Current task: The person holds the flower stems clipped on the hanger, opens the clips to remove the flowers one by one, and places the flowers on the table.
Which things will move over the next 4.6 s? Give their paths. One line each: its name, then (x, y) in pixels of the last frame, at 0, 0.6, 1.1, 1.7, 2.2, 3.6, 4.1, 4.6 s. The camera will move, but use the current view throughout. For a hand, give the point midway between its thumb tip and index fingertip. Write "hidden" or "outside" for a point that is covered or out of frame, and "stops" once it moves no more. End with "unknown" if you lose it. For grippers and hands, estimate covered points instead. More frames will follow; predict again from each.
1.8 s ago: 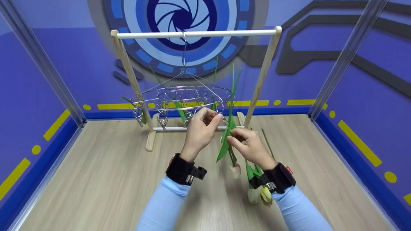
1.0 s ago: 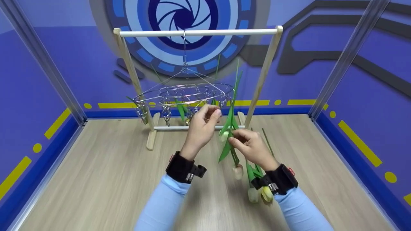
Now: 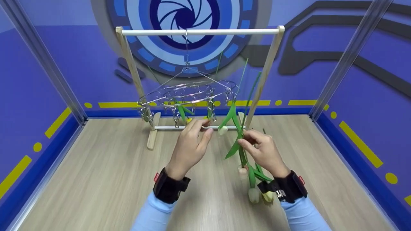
cream-pink tulip: (241, 141) (249, 146) (249, 150) (249, 152) (246, 156) (238, 162) (230, 164) (228, 165)
left hand: (214, 128) (201, 137) (193, 145) (195, 149) (198, 152) (205, 156) stops
right hand: (241, 143) (251, 150) (252, 154) (251, 153) (248, 158) (241, 163) (234, 165) (233, 167)

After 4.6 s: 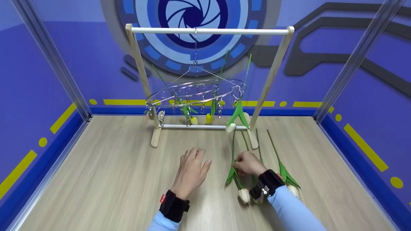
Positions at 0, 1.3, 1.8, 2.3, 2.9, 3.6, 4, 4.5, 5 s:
white tulip: (240, 104) (240, 104) (240, 104) (240, 104) (240, 104) (240, 104) (240, 104) (240, 106) (245, 113)
left hand: (210, 158) (210, 158) (210, 158) (213, 154) (224, 135) (236, 118) (239, 106) (237, 103) (233, 105)
right hand: (237, 167) (238, 168) (241, 167) (249, 156) (252, 130) (250, 109) (245, 105) (241, 107) (247, 114)

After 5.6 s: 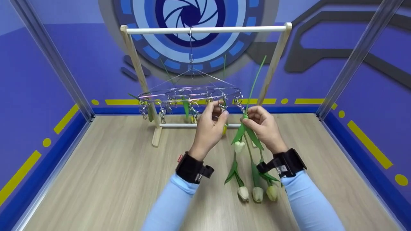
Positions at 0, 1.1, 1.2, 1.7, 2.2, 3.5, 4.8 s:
white tulip: (245, 119) (240, 129) stops
left hand: (228, 110) (232, 119) (232, 119) (234, 120) (234, 122) stops
right hand: (246, 119) (241, 132) (239, 132) (238, 134) (238, 134) stops

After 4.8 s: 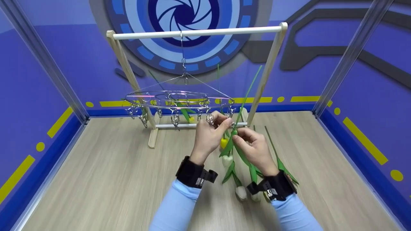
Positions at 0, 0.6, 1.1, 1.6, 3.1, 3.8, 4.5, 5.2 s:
round metal clip hanger: (180, 101) (180, 101) (180, 101) (180, 101) (193, 94) stops
white tulip: (234, 132) (235, 133) (235, 133) (236, 134) (238, 136) (240, 137) (239, 143) (236, 152)
left hand: (233, 123) (233, 124) (232, 123) (232, 122) (231, 121) (219, 134) (207, 145) (197, 151)
right hand: (235, 138) (236, 139) (236, 139) (237, 140) (239, 142) (241, 143) (239, 150) (237, 157)

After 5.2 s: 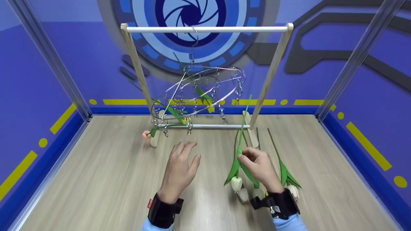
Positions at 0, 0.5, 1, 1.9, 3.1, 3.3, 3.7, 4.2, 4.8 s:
white tulip: (239, 153) (236, 155) (232, 157) (223, 165) (220, 166) (219, 166) (217, 166) stops
right hand: (240, 158) (238, 160) (234, 161) (225, 167) (226, 175) (224, 176) (221, 175) (219, 174) (226, 167)

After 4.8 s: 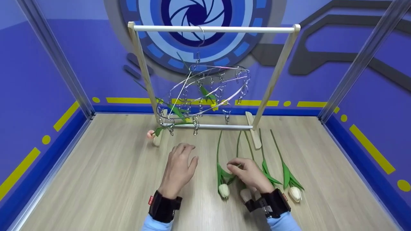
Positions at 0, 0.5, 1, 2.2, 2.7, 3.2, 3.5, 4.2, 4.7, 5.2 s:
small pink tulip: (163, 127) (163, 127) (163, 127) (163, 127) (183, 135) (192, 137) (193, 141) (202, 150) (208, 155) (209, 156)
left hand: (199, 154) (189, 149) (172, 140) (167, 126) (175, 129) (189, 134) (191, 136) (202, 144) (208, 147) (211, 148)
right hand: (229, 167) (230, 166) (230, 159) (226, 152) (221, 156) (216, 157) (214, 159) (209, 157) (209, 160) (211, 161)

